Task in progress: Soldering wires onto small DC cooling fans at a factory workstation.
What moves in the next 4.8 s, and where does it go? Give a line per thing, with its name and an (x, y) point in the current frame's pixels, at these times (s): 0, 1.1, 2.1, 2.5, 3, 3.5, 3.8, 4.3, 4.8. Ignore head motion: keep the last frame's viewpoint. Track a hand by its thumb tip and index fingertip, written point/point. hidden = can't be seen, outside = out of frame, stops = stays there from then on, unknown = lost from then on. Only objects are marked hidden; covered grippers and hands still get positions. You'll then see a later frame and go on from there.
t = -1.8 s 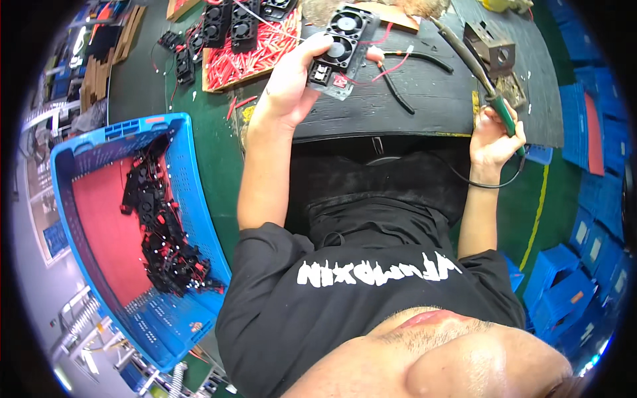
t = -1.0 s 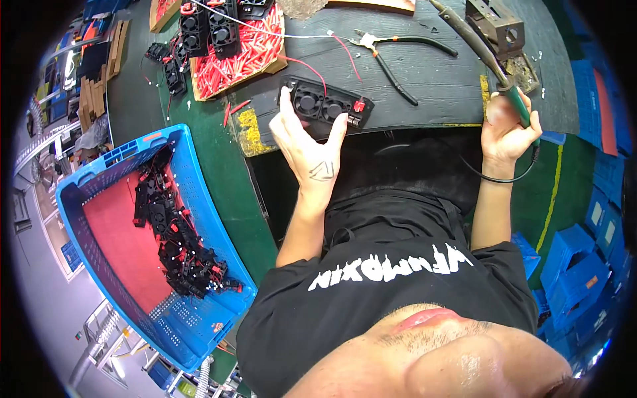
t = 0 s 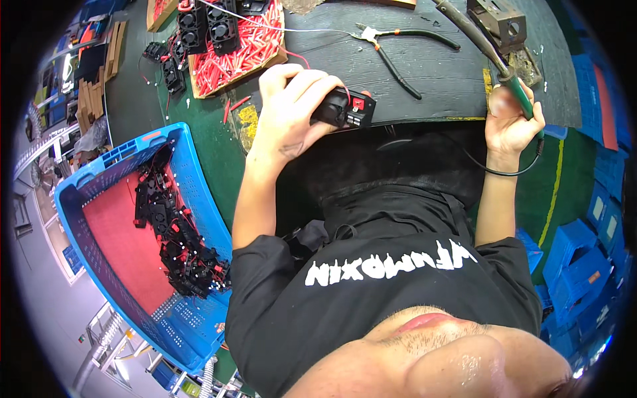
black dual-fan module: (330, 103) (390, 15) (381, 20) stops
green-handled soldering iron: (502, 68) (508, 70) (528, 81) (526, 81) (528, 87) (512, 74) (517, 76) (512, 75) (510, 76)
long silver solder wire: (269, 26) (269, 26) (293, 14) (251, 107) (274, 45) (279, 51) (288, 45) (287, 40) (287, 54)
left hand: (337, 120)/(339, 84) (382, 20)/outside (372, 28)/(372, 16) (346, 119)/(350, 106) (386, 40)/(385, 32) (386, 36)/(386, 38) (393, 33)/(389, 37) (395, 18)/(394, 15) (390, 27)/(389, 32)
right hand: (538, 105)/(518, 78) (538, 107)/(521, 80) (572, 131)/(547, 92) (572, 131)/(548, 94) (571, 133)/(547, 95) (563, 111)/(535, 79) (565, 113)/(537, 81) (560, 108)/(532, 79) (557, 110)/(530, 81)

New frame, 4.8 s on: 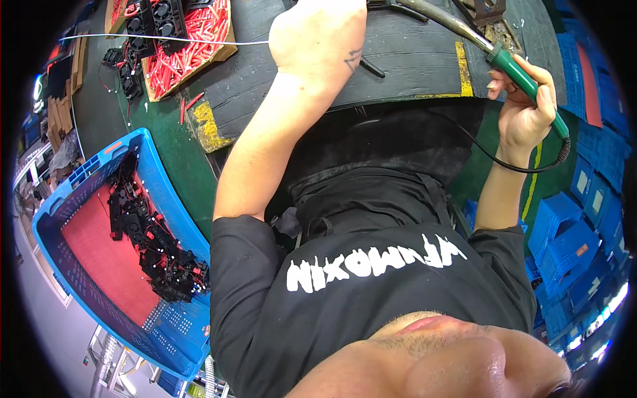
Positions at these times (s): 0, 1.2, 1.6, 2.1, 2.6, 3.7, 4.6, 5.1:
green-handled soldering iron: (491, 50) (475, 46) (478, 45) (488, 49) (490, 50) (479, 48) (489, 49) (485, 49)
long silver solder wire: (229, 43) (231, 40) (203, 63) (216, 50) (235, 32) (234, 43) (242, 31) (240, 33)
left hand: (347, 0)/(347, 6) outside/(349, 4) (338, 4)/outside (336, 8)/outside (362, 13)/(359, 5) (353, 10)/(353, 10) (363, 12)/(358, 10) (362, 12)/(356, 13)
right hand: (545, 88)/(514, 56) (529, 79)/(498, 50) (532, 76)/(499, 47) (541, 82)/(510, 55) (541, 86)/(511, 58) (534, 80)/(500, 52) (542, 84)/(510, 57) (539, 83)/(506, 55)

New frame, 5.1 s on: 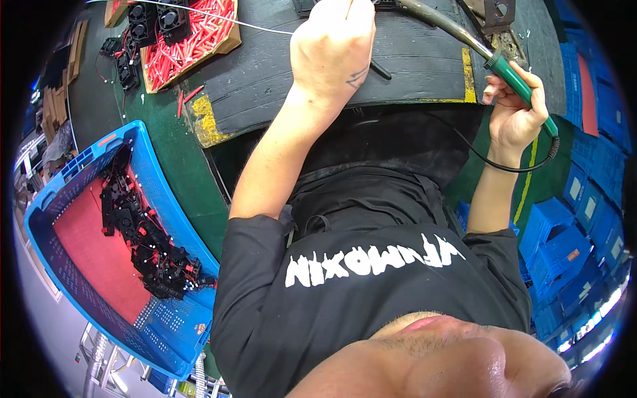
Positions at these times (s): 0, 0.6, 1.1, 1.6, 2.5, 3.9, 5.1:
green-handled soldering iron: (489, 56) (487, 55) (491, 58) (487, 58) (488, 55) (482, 61) (521, 84)
long silver solder wire: (247, 25) (239, 41) (180, 87) (190, 62) stops
short red wire piece: hidden hidden hidden hidden (270, 21) (388, 23) (332, 75)
left hand: (372, 11)/(367, 12) (359, 26)/(358, 18) (266, 91)/(268, 82) (196, 50)/(192, 41) (258, 26)/(261, 4) (378, 13)/(387, 7) (329, 57)/(339, 41)
right hand: (540, 92)/(509, 63) (538, 89)/(507, 62) (538, 90)/(508, 63) (530, 93)/(505, 66) (530, 88)/(505, 61) (529, 96)/(502, 68) (553, 127)/(538, 96)

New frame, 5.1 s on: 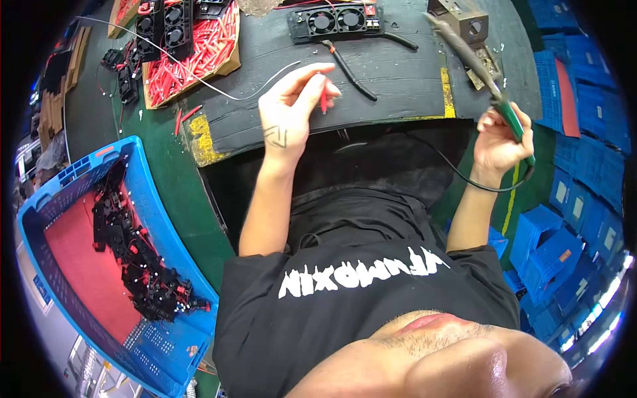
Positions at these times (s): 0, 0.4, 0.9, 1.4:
green-handled soldering iron: (496, 96) (523, 100) (520, 95) (491, 57)
short red wire piece: (323, 97) (309, 90) stops
left hand: (322, 80)/(330, 65) (301, 75)/(310, 64) stops
right hand: (529, 131)/(512, 104) (546, 140)/(532, 113) (543, 135)/(528, 108) (511, 94)/(513, 71)

